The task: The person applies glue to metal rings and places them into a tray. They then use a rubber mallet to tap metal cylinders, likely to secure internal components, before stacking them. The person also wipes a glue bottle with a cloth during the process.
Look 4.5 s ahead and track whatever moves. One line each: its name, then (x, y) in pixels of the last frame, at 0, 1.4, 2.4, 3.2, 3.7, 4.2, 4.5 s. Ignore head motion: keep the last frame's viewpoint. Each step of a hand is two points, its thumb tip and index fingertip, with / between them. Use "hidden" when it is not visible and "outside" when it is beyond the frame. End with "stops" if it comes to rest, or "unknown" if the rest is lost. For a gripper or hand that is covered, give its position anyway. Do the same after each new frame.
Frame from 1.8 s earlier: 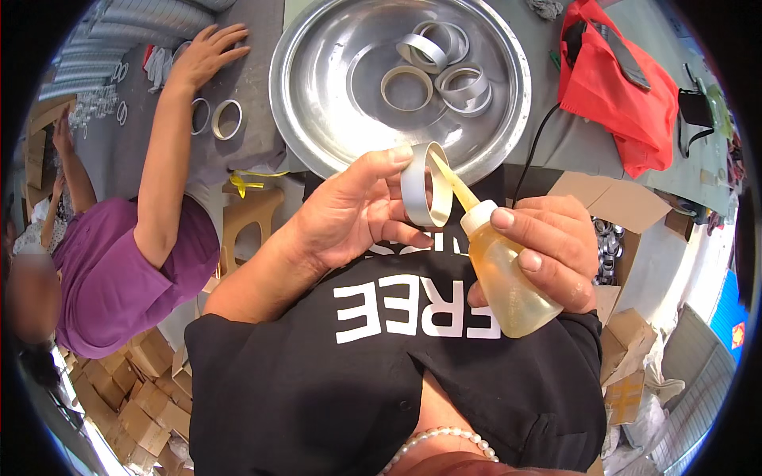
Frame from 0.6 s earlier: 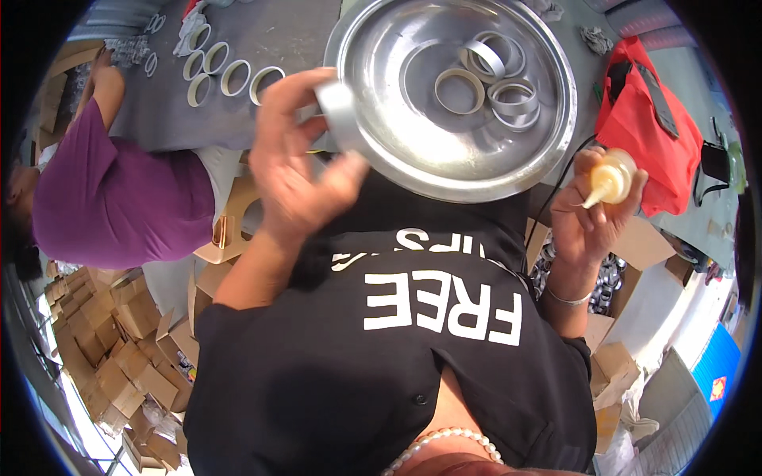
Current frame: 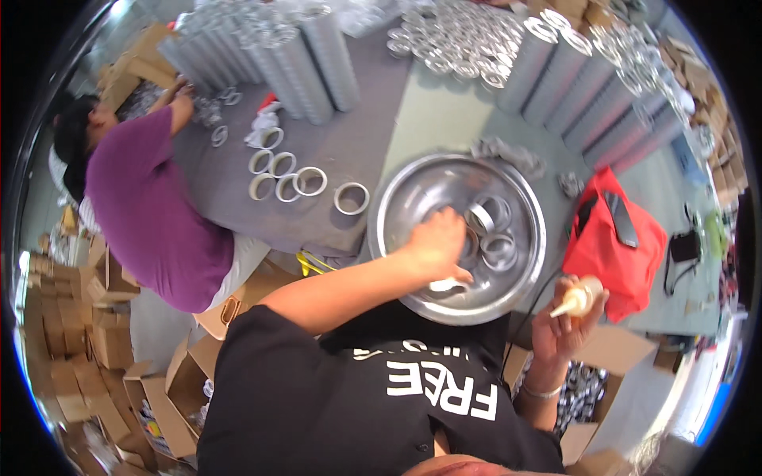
glue squeeze bottle: (580, 297) (547, 375) (553, 347) (579, 295) (585, 306) (570, 334) (535, 292)
silver metal ring: (464, 244) (455, 302) (475, 334) (319, 206) stops
silver metal ring: (480, 218) (480, 218) (480, 218) (480, 218) (459, 235) (456, 272) (480, 297)
left hand: (466, 275)/(454, 230) (434, 258)/(462, 307) (455, 346)/(487, 325) (359, 206)/(341, 164) (455, 254)/(459, 223) (445, 304)/(461, 248) (470, 330)/(487, 273)
right hand: (607, 294)/(577, 276) (516, 415)/(579, 353) (550, 378)/(565, 312) (606, 292)/(574, 274) (614, 314)/(585, 284) (584, 377)/(586, 302) (571, 298)/(530, 266)

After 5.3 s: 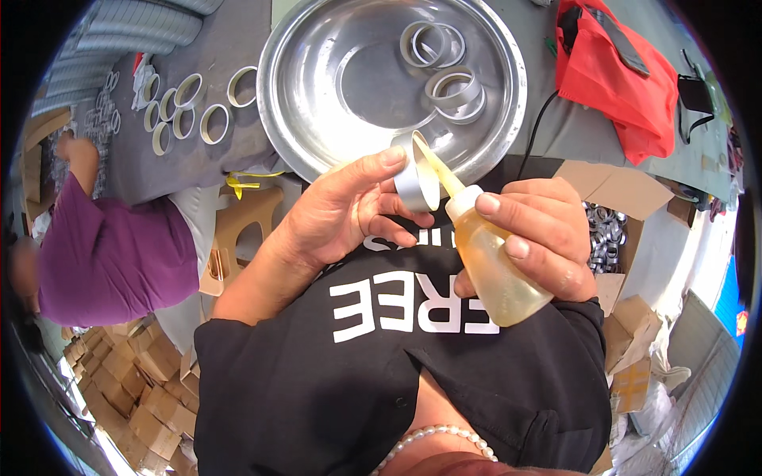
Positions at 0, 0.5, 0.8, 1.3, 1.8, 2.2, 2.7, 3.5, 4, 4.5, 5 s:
glue squeeze bottle: (498, 264) (542, 253) (572, 184) (585, 133) (600, 134) (595, 144) (602, 134) (523, 276) (575, 249) (574, 127) (594, 132)
silver metal ring: (417, 173) (425, 183) (443, 196) (256, 153) (194, 87) stops
silver metal ring: (454, 89) (454, 89) (454, 89) (454, 89) (454, 89) (442, 92) (409, 50) (423, 183) (452, 202) (337, 167) (203, 149)
left hand: (390, 153)/(428, 163) (420, 223)/(428, 135) (424, 208)/(451, 187) (275, 170)/(243, 135) (436, 109)/(400, 83) (441, 121)/(428, 78) (408, 84)/(415, 23) (413, 164)/(439, 158) (449, 228)/(461, 175) (371, 193)/(318, 107) (317, 86)/(302, 49)
right hand: (461, 278)/(518, 241) (492, 281)/(561, 205) (591, 193)/(567, 132) (619, 128)/(571, 106) (636, 133)/(590, 108) (634, 147)/(581, 108) (631, 134)/(584, 107) (481, 304)/(556, 253) (537, 304)/(596, 203) (612, 117)/(555, 96) (633, 131)/(579, 100)

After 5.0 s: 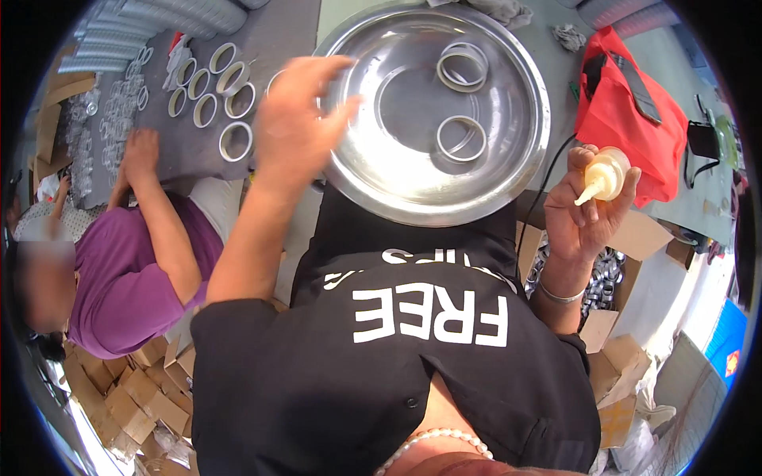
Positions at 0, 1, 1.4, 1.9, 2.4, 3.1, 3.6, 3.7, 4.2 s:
glue squeeze bottle: (605, 175) (658, 201) (619, 265) (544, 301) (560, 303) (577, 171) hidden hidden (632, 181)
silver metal ring: (462, 65) (69, 121) (460, 187) (466, 209) (467, 213) (481, 216) (271, 151) (260, 122) (260, 122)
left hand: (358, 101)/(351, 63) (58, 143)/(83, 77) (425, 152)/(471, 183) (437, 175)/(472, 199) (459, 255)/(470, 166) (453, 236)/(487, 198) (281, 159)/(254, 125) (271, 133)/(244, 104) (433, 80)/(468, 46)
right hand: (639, 176)/(595, 145) (683, 218)/(665, 190) (615, 321)/(648, 216) (496, 331)/(578, 282) (519, 324)/(586, 268) (613, 164)/(565, 147) unknown

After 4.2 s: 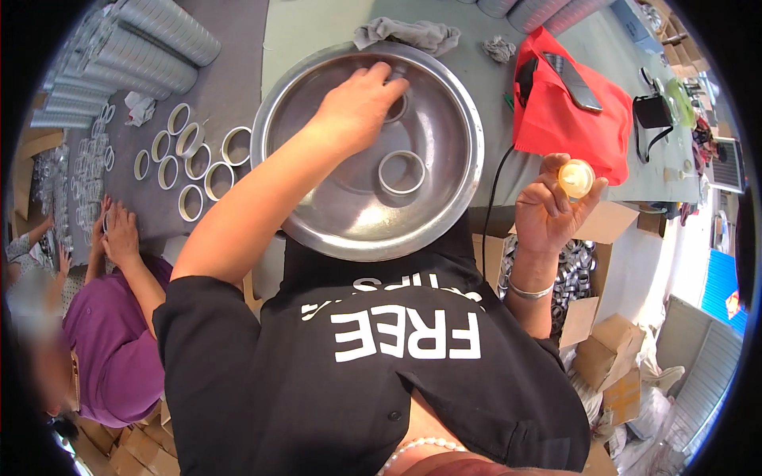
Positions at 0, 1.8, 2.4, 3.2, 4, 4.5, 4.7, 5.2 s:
glue squeeze bottle: (576, 178) (521, 207) (660, 185) (576, 210) (484, 316) (511, 295) (538, 250) (641, 163)
silver metal ring: (391, 102) (426, 272) (205, 59) (229, 98) stops
silver metal ring: (401, 173) (401, 173) (401, 173) (418, 198) (410, 244) (430, 266) (437, 273) (412, 281)
left hand: (373, 120)/(402, 81) (409, 283)/(431, 276) (226, 70)/(211, 55) (413, 183)/(425, 179) (403, 242)/(416, 217) (420, 289)/(437, 242) (424, 282)/(441, 265) (397, 320)/(410, 237)
right hand: (606, 185)/(574, 161) (571, 199)/(508, 174) (673, 200)/(660, 164) (609, 239)/(576, 177) (462, 329)/(508, 301) (526, 357)/(541, 248) (579, 268)/(540, 196) (654, 178)/(641, 147)

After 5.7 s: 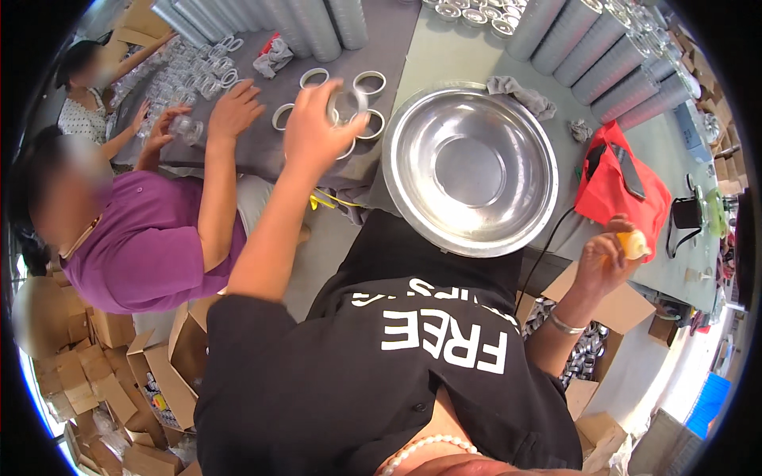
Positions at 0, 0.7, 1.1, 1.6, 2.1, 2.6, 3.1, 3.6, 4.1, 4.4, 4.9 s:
glue squeeze bottle: (631, 244) (627, 256) (614, 230) (628, 239) (565, 173) (572, 180) stops
small crumpled gray cloth: (580, 130) (580, 130) (580, 131) (587, 164) (496, 220) (505, 265) (498, 248) (523, 273) (486, 245) (493, 245) (504, 242)
silver metal ring: (345, 105) (371, 59) stops
left hand: (368, 121)/(344, 89) (456, 61)/(452, 53) (568, 128)/(572, 124) (565, 155)/(564, 155) (468, 215)/(478, 214) (492, 252)/(494, 253) (481, 257)/(482, 242) (459, 268)/(463, 264) (465, 226)/(469, 236) (466, 205)/(480, 218) (483, 237)/(490, 227)
right hand: (650, 255)/(634, 224) (642, 265)/(624, 234) (624, 249)/(610, 217) (610, 241)/(620, 217) (551, 174)/(575, 167) (518, 273)/(529, 247) (501, 261)/(511, 249) (587, 256)/(570, 261) (542, 266)/(541, 251) (490, 265)/(496, 251) (536, 241)/(517, 228)

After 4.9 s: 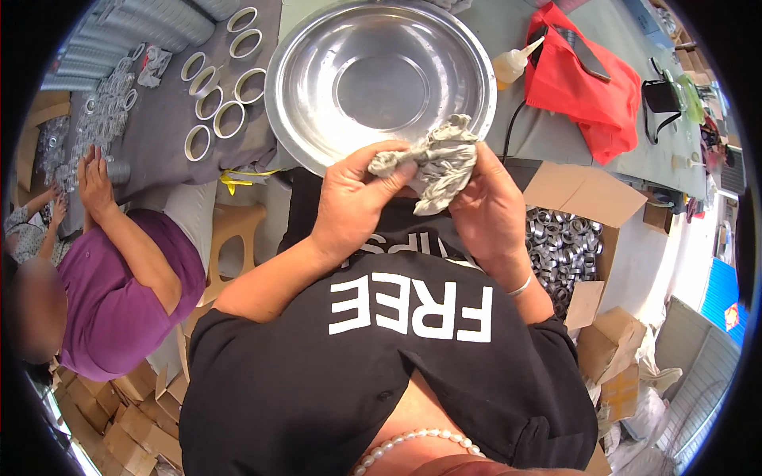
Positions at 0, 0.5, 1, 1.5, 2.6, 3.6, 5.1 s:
glue squeeze bottle: (510, 67) (510, 67) (509, 62) (553, 121) (451, 197) (456, 217) (441, 168)
small crumpled gray cloth: (436, 163) (438, 178) (358, 156) (342, 174) (359, 187) (389, 192) (373, 154)
left hand: (407, 164)/(414, 149) (387, 126)/(442, 139) (307, 116)/(357, 107) (276, 150)/(333, 115) (345, 174)/(343, 165) (369, 193)/(372, 164) (360, 154)/(374, 99)
right hand: (482, 150)/(452, 141) (496, 147)/(458, 131) (505, 81)/(529, 65) (547, 127)/(559, 99) (455, 223)/(453, 173) (462, 249)/(447, 193) (441, 202)/(437, 147)

